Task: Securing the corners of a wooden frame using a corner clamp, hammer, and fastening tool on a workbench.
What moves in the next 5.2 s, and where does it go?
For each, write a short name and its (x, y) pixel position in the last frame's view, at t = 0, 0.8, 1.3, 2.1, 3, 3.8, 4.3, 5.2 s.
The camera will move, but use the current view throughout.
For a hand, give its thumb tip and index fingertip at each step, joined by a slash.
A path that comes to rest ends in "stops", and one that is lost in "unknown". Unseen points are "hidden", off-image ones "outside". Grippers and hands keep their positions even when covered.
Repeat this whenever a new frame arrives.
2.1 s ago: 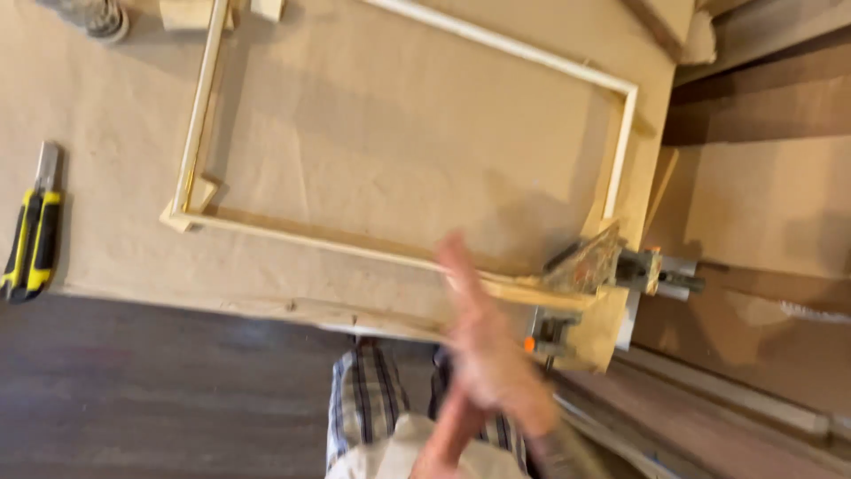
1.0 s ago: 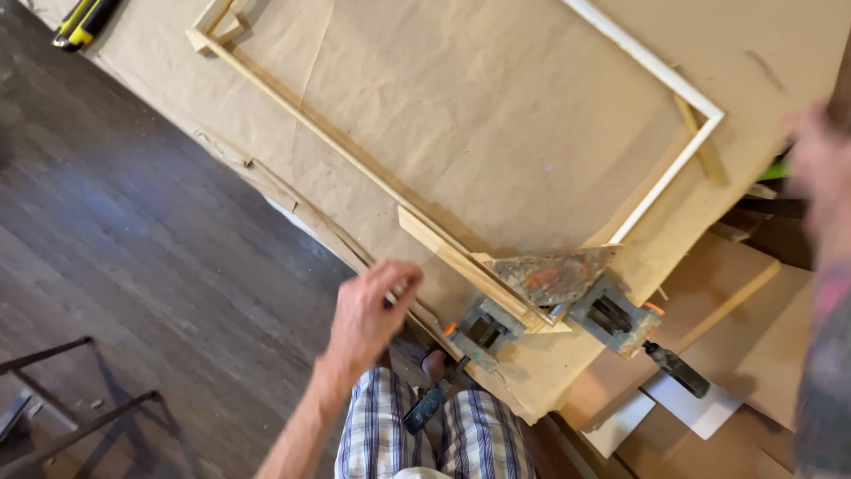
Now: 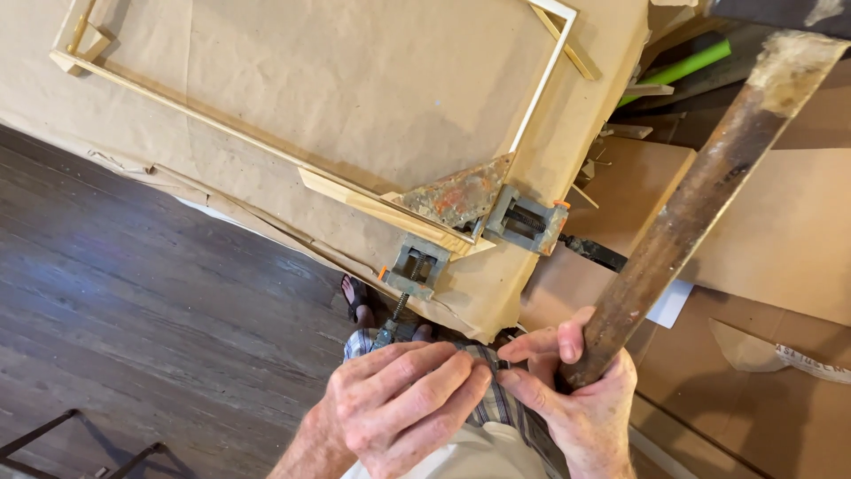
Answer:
wooden-handled hammer: (718, 166) (663, 183) (620, 270) (514, 158) (494, 152) (501, 158) (514, 277) (495, 273)
small nail: (497, 365) (514, 346) (496, 291) (476, 233) (472, 232) (471, 229) (471, 230) hidden
left hand: (470, 398)/(486, 374) (501, 348)/(508, 343) (464, 236)/(460, 238) (467, 237)/(458, 247) (465, 233)/(460, 240) (464, 230)/(458, 240) (462, 235)/(460, 238) (462, 237)/(458, 237)
right hand: (501, 374)/(573, 363) (512, 362)/(566, 352) (584, 370)/(574, 356) (491, 237)/(503, 235) (479, 230)/(494, 228) (497, 247)/(505, 238) (549, 381)/(560, 332) (536, 374)/(544, 326)

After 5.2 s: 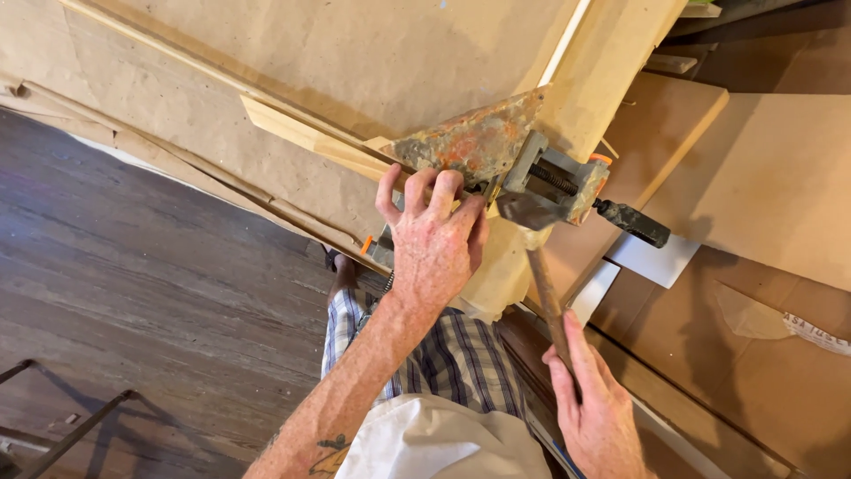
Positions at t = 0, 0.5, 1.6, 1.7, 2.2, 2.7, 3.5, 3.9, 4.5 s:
wooden-handled hammer: (543, 277) (540, 280) (636, 380) (559, 349) (606, 373) (638, 405) (545, 332) (560, 340) (569, 345)
left hand: (478, 206)/(474, 206) (476, 204)/(474, 207) (483, 229)/(496, 132) stops
right hand: (556, 370)/(570, 316) (557, 369)/(571, 314) (571, 375)/(565, 367) (555, 363)/(551, 358) (571, 375)/(566, 363) (576, 379)/(573, 365) (562, 358)/(559, 344) (563, 358)/(566, 350) (563, 363)/(562, 352)

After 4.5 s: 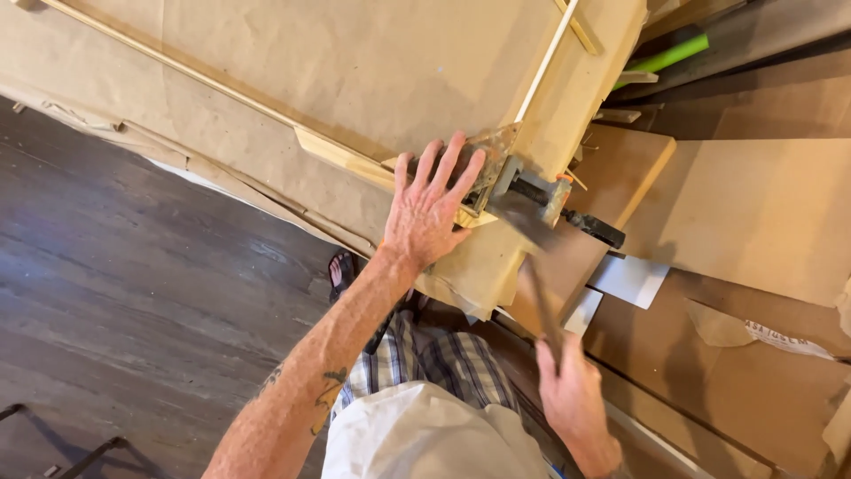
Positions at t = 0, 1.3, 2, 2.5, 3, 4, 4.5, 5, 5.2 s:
wooden-handled hammer: (536, 282) (668, 291) outside outside outside stops
black clamp screw handle: hidden hidden (403, 277) (393, 299) (385, 318) (381, 316) (387, 321) (388, 315) (388, 311)
left hand: (469, 235)/(479, 152) (471, 248)/(479, 204) (490, 212)/(488, 206) (380, 265)/(377, 286) (408, 320)/(386, 333) (407, 317)/(382, 331) (411, 321)/(386, 335) (408, 319)/(390, 337) (407, 321)/(390, 347)
right hand: (546, 348)/(545, 342) (607, 374)/(590, 378) (686, 73)/(690, 68) (648, 8)/outside (555, 244)/(562, 250) (560, 235)/(585, 240) (576, 232)/(586, 232) stops

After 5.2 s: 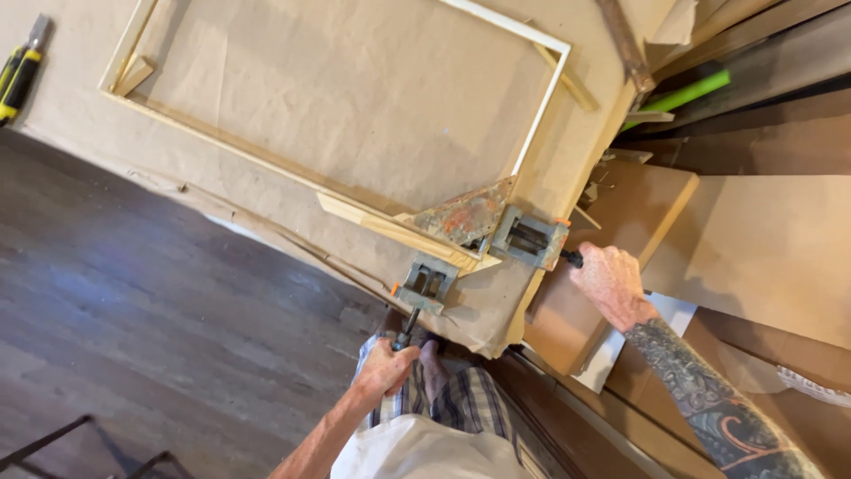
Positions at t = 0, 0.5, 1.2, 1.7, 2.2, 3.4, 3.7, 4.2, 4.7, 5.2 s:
black clamp screw handle: (398, 351) (394, 370) (398, 355) (397, 346) (396, 347) (389, 348) (389, 347) (392, 349) (391, 360) (385, 367)
left hand: (417, 360)/(399, 385) (421, 363)/(401, 384) (417, 369)/(394, 375) (423, 341)/(408, 366) (411, 356)/(403, 369) (463, 247)/(503, 204) stops
right hand: (589, 276)/(592, 270) (567, 278)/(582, 276) (567, 279)/(594, 283) (564, 272)/(584, 270) (575, 281)/(584, 290) (372, 332)/(379, 361) (375, 336)/(378, 358) (389, 335)/(394, 346) (377, 370)/(379, 367) (358, 372)/(397, 365)

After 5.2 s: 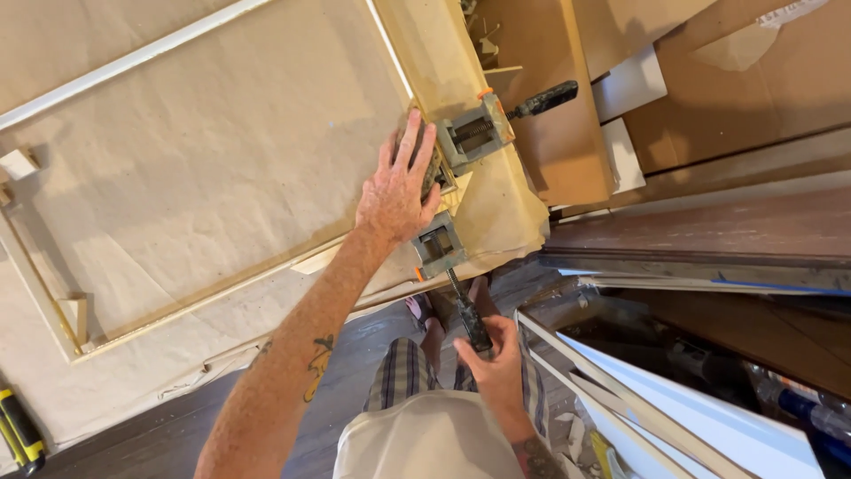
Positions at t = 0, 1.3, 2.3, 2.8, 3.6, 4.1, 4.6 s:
paint-stained triangular wood block: (423, 162) (423, 162) (423, 162) (422, 147) (349, 137) stops
left hand: (439, 188)/(431, 127) (436, 188)/(435, 121) (435, 186)/(438, 118) (435, 178)/(416, 102) (496, 329)/(461, 327) (458, 220)/(424, 201) (399, 223)/(391, 198)
right hand: (461, 350)/(482, 318) (543, 84)/(552, 104) (565, 88)/(567, 105) (565, 87)/(564, 99) (580, 106)/(569, 88) outside outside

